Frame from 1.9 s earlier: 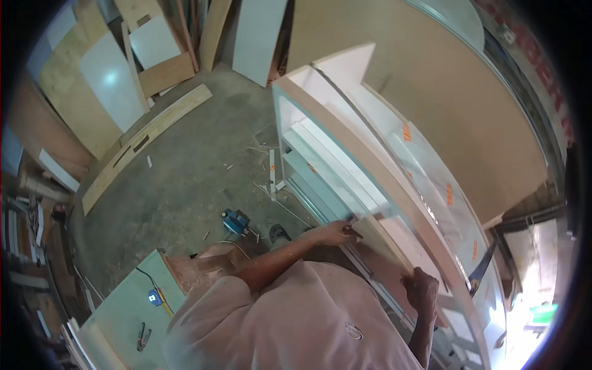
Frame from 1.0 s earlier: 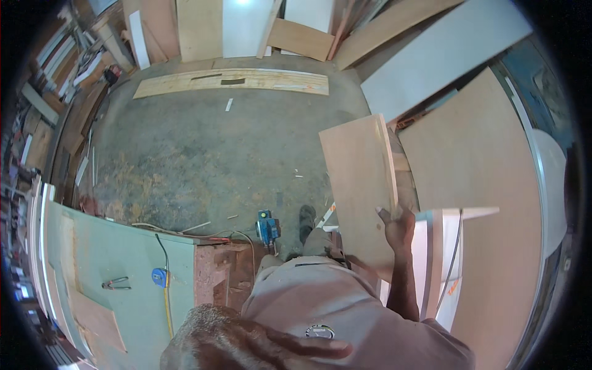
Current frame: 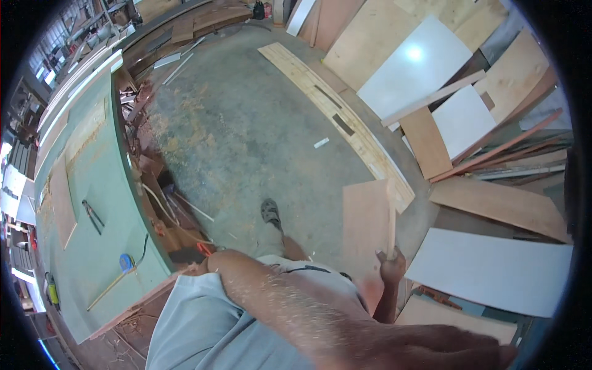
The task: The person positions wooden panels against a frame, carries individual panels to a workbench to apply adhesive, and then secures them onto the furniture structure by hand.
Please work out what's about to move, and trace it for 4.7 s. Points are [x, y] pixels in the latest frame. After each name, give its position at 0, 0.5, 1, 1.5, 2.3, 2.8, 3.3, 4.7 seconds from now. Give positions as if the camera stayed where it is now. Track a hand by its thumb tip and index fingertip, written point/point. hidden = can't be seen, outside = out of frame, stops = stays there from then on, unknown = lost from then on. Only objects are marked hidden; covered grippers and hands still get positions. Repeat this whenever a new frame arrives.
rectangular plywood panel with edge strip: [368, 239] [330, 144] [265, 77] [227, 47] [142, 47] [96, 74] [86, 90] [128, 73]
long narrow plywood board: hidden [51, 139] [51, 139] [51, 139] [51, 139] [51, 139] [52, 139] [81, 113]
left hand: outside/[496, 361] [270, 47]/[277, 48] [222, 65]/[225, 72] [206, 33]/[201, 38] [143, 46]/[140, 51] [96, 75]/[98, 79] [88, 81]/[91, 79] [136, 64]/[142, 68]
right hand: [376, 253]/[391, 247] [346, 153]/[356, 145] [279, 74]/[283, 69] [233, 43]/[231, 40] [146, 42]/[138, 46] [98, 56]/[98, 58] [68, 119]/[64, 117] [102, 94]/[96, 93]

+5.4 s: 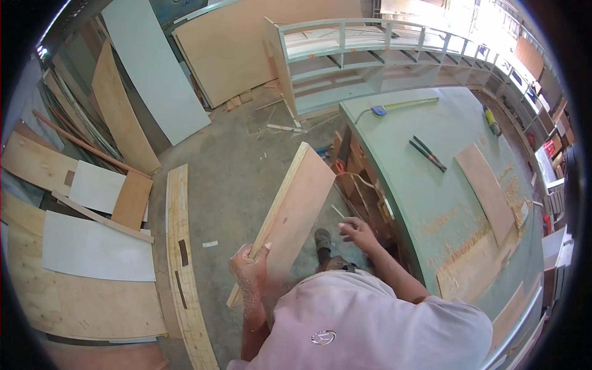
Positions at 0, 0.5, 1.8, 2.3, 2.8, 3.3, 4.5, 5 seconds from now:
rectangular plywood panel with edge strip: [289, 217] [269, 133] [305, 44] [317, 44] [315, 53] [313, 47] stops
left hand: [267, 247]/[260, 248] [251, 152]/[245, 156] [281, 39]/[282, 37] [300, 32]/[299, 31] [281, 40]/[276, 42] [288, 49]/[288, 52] stops
right hand: [341, 225]/[342, 222] [289, 146]/[285, 158] [315, 52]/[307, 61] [332, 55]/[327, 59] [334, 49]/[330, 53] [336, 48]/[333, 51] stops

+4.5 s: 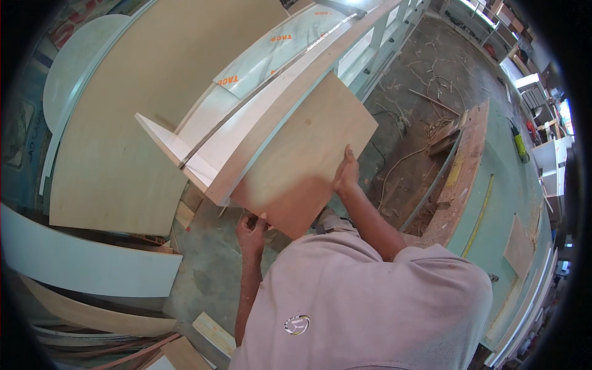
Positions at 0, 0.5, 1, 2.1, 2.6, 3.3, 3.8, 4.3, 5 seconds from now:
rectangular plywood panel with edge strip: [307, 157] [309, 157] [313, 160] [321, 163] [312, 161] [315, 178] [321, 178] stops
left hand: [263, 214]/[262, 216] [267, 213]/[265, 214] [271, 212]/[271, 209] [268, 209]/[271, 203] [278, 205]/[274, 198] [298, 221]/[291, 218] [295, 219]/[293, 219] [294, 217]/[293, 216] [283, 204]/[292, 217]
right hand: [349, 148]/[337, 145] [354, 146]/[343, 146] [359, 146]/[353, 155] [358, 147]/[355, 143] [349, 148]/[341, 144] [351, 166]/[346, 175] [358, 163]/[354, 174] [352, 160]/[353, 176] [355, 162]/[352, 169]

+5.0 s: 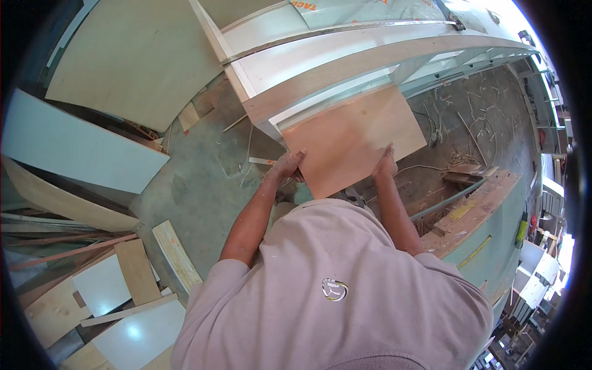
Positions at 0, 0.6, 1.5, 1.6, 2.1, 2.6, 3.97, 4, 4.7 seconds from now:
rectangular plywood panel with edge strip: [353, 139] [352, 135] [368, 164] [369, 164] [258, 172] [208, 238] [205, 331] [205, 332] outside
left hand: [305, 149]/[306, 166] [301, 150]/[300, 165] [318, 185]/[315, 186] [317, 196]/[311, 190] outside outside outside outside [283, 342]/[282, 335]
right hand: [390, 145]/[383, 149] [383, 146]/[378, 154] [418, 164]/[408, 155] [426, 160]/[409, 146] [312, 148]/[301, 126] [196, 214]/[194, 210] [196, 313]/[193, 310] [199, 314]/[196, 311] [243, 368]/[240, 367]

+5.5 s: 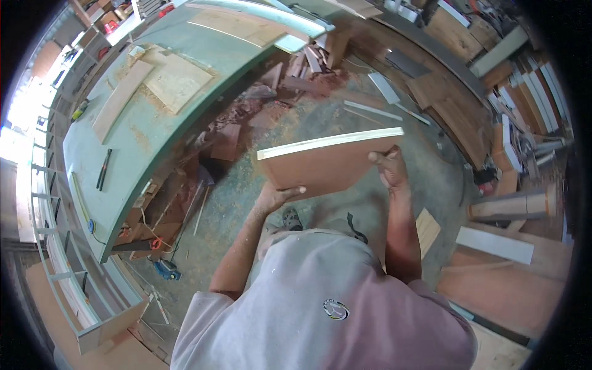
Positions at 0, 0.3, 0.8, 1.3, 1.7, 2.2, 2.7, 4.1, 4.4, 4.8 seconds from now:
rectangular plywood panel with edge strip: [328, 165] [297, 98] [214, 80] [194, 85] [201, 86] [190, 95] [190, 95] hidden hidden hidden
left hand: [304, 194]/[297, 179] [290, 138]/[282, 134] [196, 98]/[198, 98] [179, 103]/[185, 103] [201, 114]/[211, 121] [279, 243]/[283, 252] [295, 302]/[307, 298] [222, 349]/[230, 349] [185, 360]/[192, 360] [173, 355]/[180, 354]
right hand: [371, 155]/[368, 140] [347, 63]/[340, 55] [330, 87]/[328, 88] [363, 153]/[363, 157] [353, 141]/[352, 143] [329, 143]/[329, 146] [260, 191]/[256, 189] [179, 265]/[179, 263] [170, 282]/[170, 281] [144, 294]/[144, 293]

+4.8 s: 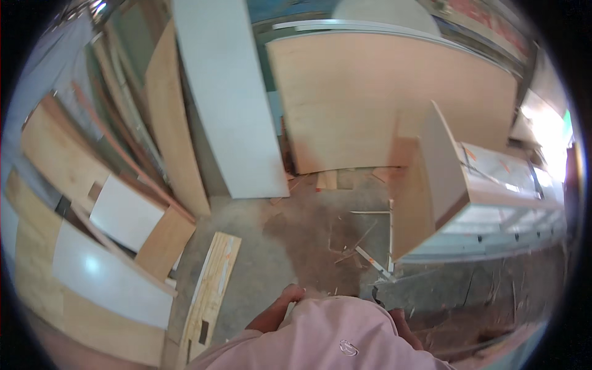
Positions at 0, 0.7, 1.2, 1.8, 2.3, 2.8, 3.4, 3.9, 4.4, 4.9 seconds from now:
left hand: [307, 290]/[299, 296] [260, 268]/[256, 275] [251, 259]/[251, 268] [234, 226]/[240, 233] [191, 216]/[194, 222] [179, 211]/[183, 216] [177, 212]/[178, 215] [157, 217]/[160, 218] [163, 223]/[164, 227] [152, 216]/[154, 218]
right hand: [385, 315]/[387, 311] [355, 256]/[358, 254] [337, 219]/[338, 217] [264, 165]/[263, 164] [247, 174]/[249, 174] [178, 137]/[180, 138] [157, 108]/[155, 105] stops

